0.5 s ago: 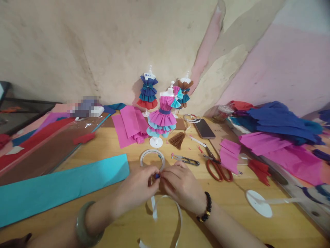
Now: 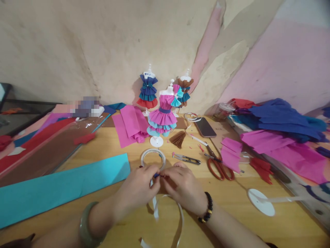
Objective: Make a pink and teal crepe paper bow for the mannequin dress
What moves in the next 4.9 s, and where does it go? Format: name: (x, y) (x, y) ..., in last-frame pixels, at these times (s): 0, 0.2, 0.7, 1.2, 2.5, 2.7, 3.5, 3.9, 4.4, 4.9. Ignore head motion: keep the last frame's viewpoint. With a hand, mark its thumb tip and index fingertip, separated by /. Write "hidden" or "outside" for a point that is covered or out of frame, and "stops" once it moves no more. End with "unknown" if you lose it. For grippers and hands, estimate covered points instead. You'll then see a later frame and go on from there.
small dark blue crepe paper strip: (156, 175) (156, 174) (156, 175) (155, 173) (143, 156) (146, 159) (156, 170) stops
left hand: (155, 178)/(157, 180) (155, 177)/(160, 175) (154, 177)/(158, 179) (153, 174)/(157, 176) (141, 157)/(143, 158) (143, 159)/(146, 160) (153, 170)/(155, 172) (152, 168)/(156, 165) (154, 170)/(159, 160) (154, 169)/(158, 159)
right hand: (164, 177)/(159, 178) (163, 180)/(158, 171) (162, 178)/(159, 173) (161, 177)/(158, 172) (165, 171)/(160, 171) (165, 170)/(159, 167) (160, 173)/(156, 172) (163, 172)/(159, 171) (162, 172)/(157, 170) (164, 172)/(159, 172)

